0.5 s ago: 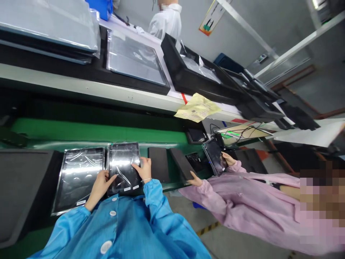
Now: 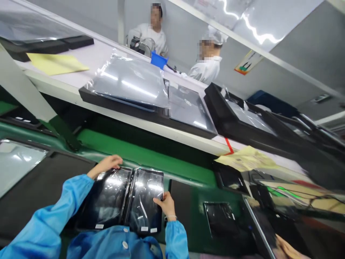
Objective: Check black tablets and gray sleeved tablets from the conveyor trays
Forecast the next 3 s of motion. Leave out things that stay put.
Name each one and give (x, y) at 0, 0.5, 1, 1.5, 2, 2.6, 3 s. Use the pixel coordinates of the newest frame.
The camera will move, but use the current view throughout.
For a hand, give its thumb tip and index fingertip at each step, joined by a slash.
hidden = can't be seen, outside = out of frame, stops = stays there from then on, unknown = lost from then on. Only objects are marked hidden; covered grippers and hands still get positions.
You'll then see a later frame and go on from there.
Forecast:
gray tablet in clear plastic sleeve: (147, 201) (155, 199) (165, 196) (149, 196) (145, 199) (150, 202) (159, 224)
gray tablet in clear plastic sleeve: (108, 198) (109, 193) (107, 192) (108, 192) (112, 193) (85, 200) (103, 224)
left hand: (123, 162)/(122, 163) (128, 184)/(125, 176) (129, 191)/(128, 175) (124, 191)/(125, 175) (124, 187)/(122, 171) (87, 183)/(93, 166) (83, 209)/(89, 196)

